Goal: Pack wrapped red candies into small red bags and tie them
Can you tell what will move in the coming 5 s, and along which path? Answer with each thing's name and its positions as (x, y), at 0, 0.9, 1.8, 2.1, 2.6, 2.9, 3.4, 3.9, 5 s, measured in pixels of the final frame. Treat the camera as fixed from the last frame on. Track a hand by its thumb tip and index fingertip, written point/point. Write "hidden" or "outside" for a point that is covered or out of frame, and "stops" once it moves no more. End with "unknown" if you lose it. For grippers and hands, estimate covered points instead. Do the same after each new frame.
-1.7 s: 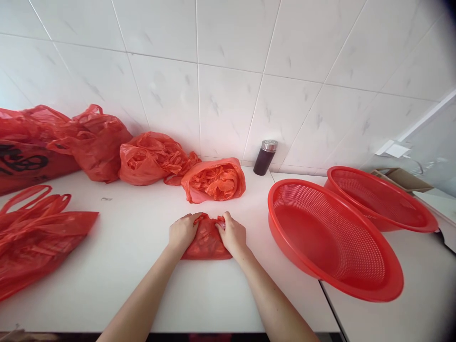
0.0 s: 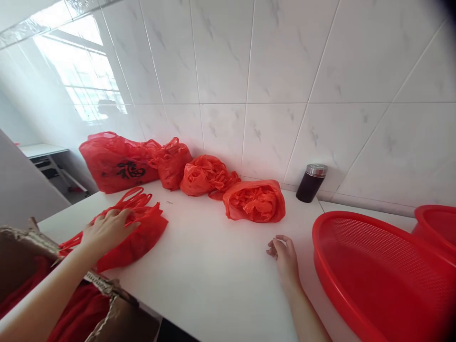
small red plastic bag: hidden hidden hidden (274, 214) (288, 237) (365, 301) (313, 327) (273, 292) (258, 288)
red plastic colander basket: (385, 280) (385, 280) (409, 243) outside stops

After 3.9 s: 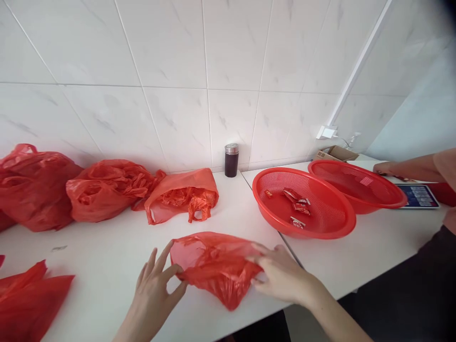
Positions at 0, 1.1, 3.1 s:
small red plastic bag: (217, 266) (205, 273) (219, 280)
left hand: (183, 277)/(181, 278) (167, 250)/(175, 242) (189, 277)/(182, 258)
right hand: (253, 285)/(244, 264) (257, 299)/(246, 303) (288, 199)/(292, 197)

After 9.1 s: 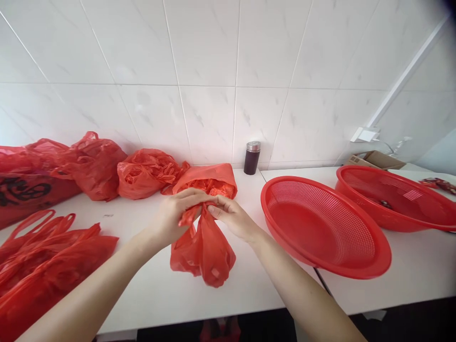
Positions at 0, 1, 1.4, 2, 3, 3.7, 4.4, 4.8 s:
small red plastic bag: (203, 247) (213, 230) (214, 232) (205, 239) (201, 259) (205, 247) (204, 242) (216, 243)
left hand: (197, 210)/(214, 202) (196, 212)/(199, 217) (196, 221)/(198, 224) (173, 244)/(173, 257) (202, 240)/(196, 245) (193, 238)/(193, 236) (195, 225)/(204, 228) (213, 236)/(212, 232)
right hand: (209, 206)/(209, 212) (230, 209)/(229, 212) (232, 214)/(232, 215) (243, 206)/(242, 213) (215, 230)/(217, 237) (219, 227)/(214, 232) (215, 239)/(211, 222) (222, 228)/(218, 221)

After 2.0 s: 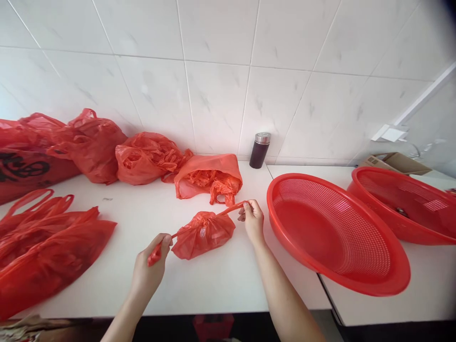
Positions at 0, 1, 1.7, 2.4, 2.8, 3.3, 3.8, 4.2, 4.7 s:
small red plastic bag: (204, 235) (198, 255) (204, 242) (203, 240) (216, 240) (214, 243) (104, 267) (83, 260) (86, 246)
left hand: (170, 236)/(170, 249) (201, 235)/(194, 239) (191, 230)/(192, 229) (194, 219)/(204, 222) (213, 232)/(212, 227) (210, 233)/(209, 224) (100, 254)/(114, 235) (89, 254)/(65, 242) (77, 241)/(69, 234)
right hand: (247, 202)/(245, 209) (215, 225)/(217, 232) (219, 222)/(214, 226) (215, 237)/(211, 217) (223, 223)/(219, 216) (221, 222)/(216, 216) (216, 226)/(216, 225) (214, 230)/(214, 229) (213, 230)/(214, 233)

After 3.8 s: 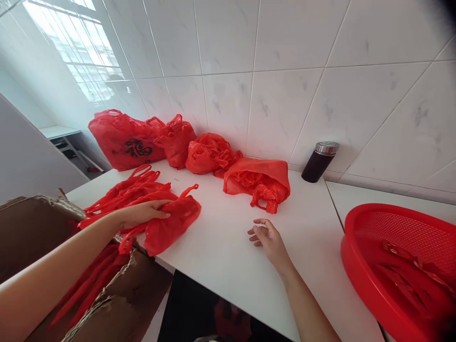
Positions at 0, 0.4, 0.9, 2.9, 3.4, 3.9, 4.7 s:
small red plastic bag: (171, 223) (160, 215) (161, 206) (143, 200) (151, 199) (67, 254) (103, 281)
left hand: (171, 213)/(179, 204) (164, 211)/(154, 199) (158, 201)/(155, 195) unknown
right hand: (255, 226)/(255, 225) (252, 228)/(252, 228) (251, 229)/(251, 232) (141, 269)/(127, 255) (140, 272)/(128, 255) (144, 265)/(129, 253) (145, 263)/(127, 253)

